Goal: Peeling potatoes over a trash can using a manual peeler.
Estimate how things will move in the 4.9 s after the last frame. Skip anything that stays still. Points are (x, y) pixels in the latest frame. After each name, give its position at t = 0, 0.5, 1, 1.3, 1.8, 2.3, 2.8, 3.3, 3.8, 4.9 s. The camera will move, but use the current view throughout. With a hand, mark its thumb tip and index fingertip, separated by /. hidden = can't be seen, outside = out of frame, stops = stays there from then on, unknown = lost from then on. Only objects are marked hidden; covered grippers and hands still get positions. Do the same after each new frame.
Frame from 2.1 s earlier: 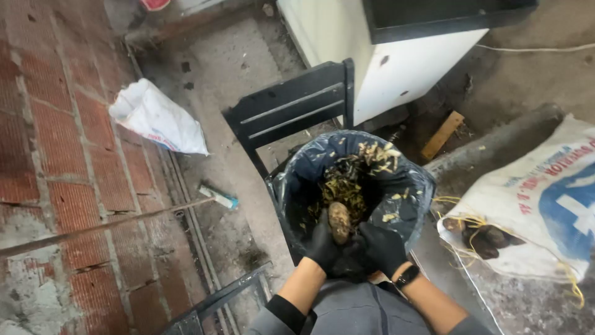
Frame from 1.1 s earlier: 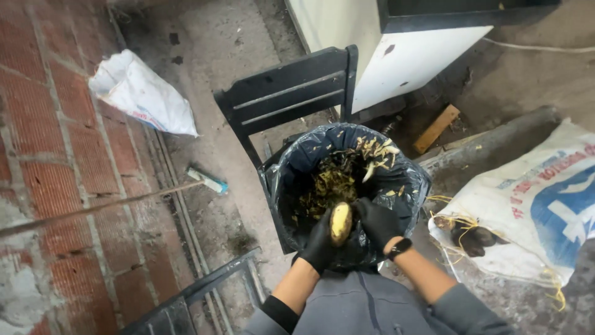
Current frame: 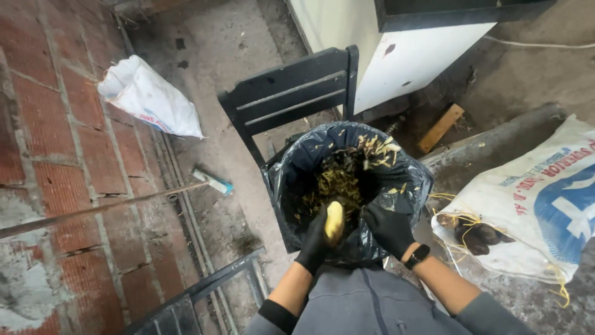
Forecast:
oval potato: (334, 222) (328, 220) (333, 232) (332, 231) (334, 236) (332, 228) (340, 237) (349, 234) (337, 229) (350, 233)
dark vegetable peeler: (365, 213) (345, 220) (351, 219) (351, 225) (358, 225) (349, 238) (362, 222) (372, 220) (349, 227) (368, 217)
left hand: (325, 209)/(339, 209) (320, 209)/(337, 208) (322, 215)/(337, 213) (320, 216)/(337, 215) (322, 219)/(339, 218) (320, 218)/(334, 215) (333, 220)/(346, 215) (345, 220)/(355, 219) (335, 216)/(340, 219) (335, 214)/(353, 213)
right hand: (363, 214)/(367, 213) (351, 227)/(349, 217) (352, 222)/(359, 222) (356, 235)/(357, 226) (362, 230)/(358, 225) (354, 244)/(359, 236) (365, 226)/(363, 224) (373, 224)/(372, 218) (353, 237)/(361, 234) (370, 218)/(367, 216)

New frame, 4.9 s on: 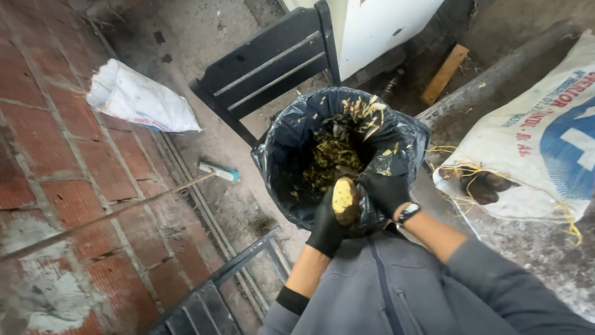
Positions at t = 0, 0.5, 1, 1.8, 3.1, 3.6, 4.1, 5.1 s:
dark vegetable peeler: (361, 182) (359, 182) (355, 189) (357, 192) (358, 185) (365, 189) (360, 207) (364, 203)
left hand: (327, 184)/(345, 181) (328, 190)/(345, 185) (336, 194)/(340, 186) (346, 204)/(328, 184) (340, 212)/(326, 186) (348, 211)/(332, 187) (323, 189)/(340, 186) (330, 193)/(345, 188)
right hand: (362, 183)/(359, 182) (363, 185)/(357, 183) (358, 186)/(363, 185) (354, 197)/(357, 192) (365, 190)/(359, 182) (364, 189)/(375, 195) (360, 215)/(363, 206) (366, 204)/(370, 201)

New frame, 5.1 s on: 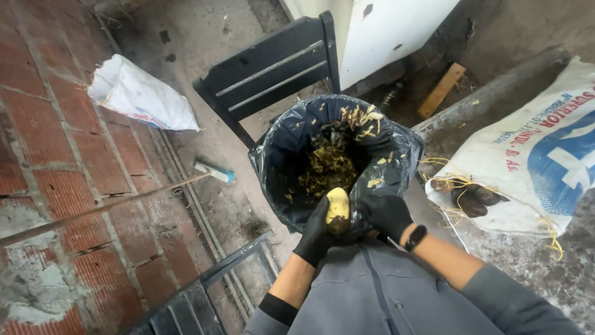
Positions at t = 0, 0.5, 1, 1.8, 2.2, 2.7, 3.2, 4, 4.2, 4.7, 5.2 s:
oval potato: (337, 210) (332, 211) (331, 211) (331, 216) (325, 220) (330, 222) (327, 219) (328, 217) (327, 219) (326, 218) (324, 205)
dark vegetable peeler: (358, 210) (364, 209) (356, 207) (355, 204) (350, 204) (352, 203) (355, 195) (333, 225) (344, 214) (333, 214) (363, 198)
left hand: (325, 199)/(340, 194) (319, 200)/(335, 194) (320, 198)/(337, 193) (321, 200)/(338, 197) (323, 204)/(336, 198) (336, 227)/(331, 207) (338, 225)/(328, 207) (314, 200)/(331, 198) (316, 200)/(333, 199) (316, 198)/(333, 197) (311, 200)/(319, 192)
right hand: (359, 211)/(363, 208) (365, 205)/(367, 203) (361, 203)/(360, 200) (359, 211)/(360, 206) (351, 205)/(352, 204) (352, 201)/(353, 201) (357, 197)/(357, 196) (340, 232)/(344, 219) (344, 215)/(349, 209) (342, 226)/(347, 216) (362, 198)/(359, 197)

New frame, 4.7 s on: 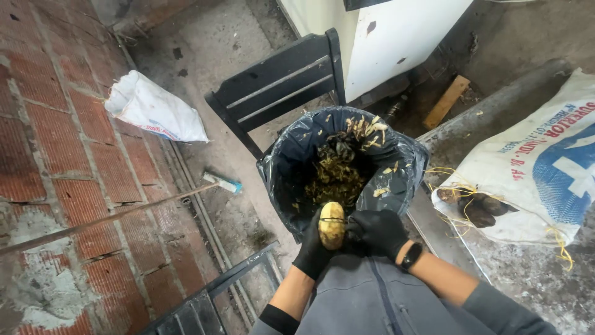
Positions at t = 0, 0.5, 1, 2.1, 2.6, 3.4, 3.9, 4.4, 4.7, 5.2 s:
oval potato: (332, 225) (330, 213) (347, 219) (330, 216) (336, 217) (338, 217) (334, 216) (339, 221) (341, 218) (335, 220)
dark vegetable peeler: (338, 221) (368, 205) (365, 204) (355, 206) (363, 208) (351, 215) (356, 208) (361, 206) (352, 214) (364, 202)
left hand: (321, 206)/(338, 204) (317, 207)/(325, 199) (354, 232)/(347, 208) (342, 224)/(327, 208) (345, 223)/(339, 216) (345, 222)/(345, 216) (333, 213)/(341, 208) (338, 221)/(348, 221) (337, 215)/(351, 216) (326, 217)/(341, 219)
right hand: (347, 232)/(352, 223) (367, 205)/(365, 204) (366, 206)/(367, 210) (354, 211)/(358, 212) (363, 207)/(366, 198) (362, 224)/(364, 218) (358, 211)/(365, 207) (365, 215)/(362, 197) (370, 221)/(369, 212) (365, 209)/(368, 205)

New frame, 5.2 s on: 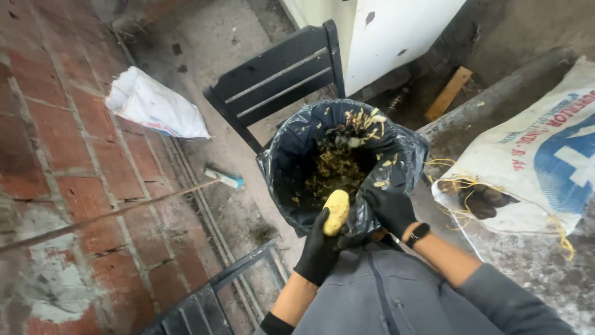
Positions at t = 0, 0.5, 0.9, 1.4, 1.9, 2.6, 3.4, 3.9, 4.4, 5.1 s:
oval potato: (336, 212) (333, 215) (343, 209) (347, 214) (346, 218) (354, 219) (349, 218) (341, 216) (335, 211) (340, 218)
dark vegetable peeler: (365, 195) (361, 197) (355, 196) (367, 193) (366, 211) (372, 201) (372, 204) (364, 195) (359, 206) (358, 209)
left hand: (327, 209)/(342, 210) (324, 214)/(339, 208) (353, 224)/(343, 194) (358, 226)/(356, 215) (354, 225)/(355, 222) (362, 224)/(361, 208) (347, 213)/(353, 203) (335, 212)/(343, 200) (328, 207)/(337, 195) (334, 220)/(339, 198)
right hand: (366, 201)/(369, 197) (361, 194)/(359, 194) (359, 192)/(355, 196) (371, 201)/(368, 201) (367, 217)/(367, 210) (378, 207)/(374, 205) (376, 231)/(370, 208) (367, 198)/(369, 198) (363, 207)/(366, 205) (362, 213)/(369, 210)

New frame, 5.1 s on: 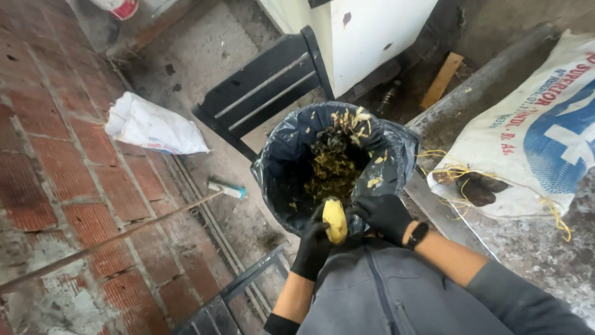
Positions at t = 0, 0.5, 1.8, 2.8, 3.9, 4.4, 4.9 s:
oval potato: (335, 221) (327, 218) (322, 219) (323, 221) (333, 223) (325, 223) (330, 232)
dark vegetable peeler: (351, 210) (345, 213) (345, 203) (339, 213) (355, 198) (347, 211) (344, 216)
left hand: (328, 223)/(332, 200) (338, 228)/(321, 204) (330, 218)/(307, 204) (334, 233)/(316, 211) (344, 236)/(331, 210) (339, 233)/(318, 210) (352, 241)/(324, 216)
right hand: (354, 213)/(362, 209) (345, 216)/(350, 214) (345, 237)/(344, 204) (348, 229)/(340, 211) (355, 199)/(358, 201) (353, 222)/(346, 212) (355, 239)/(344, 216)

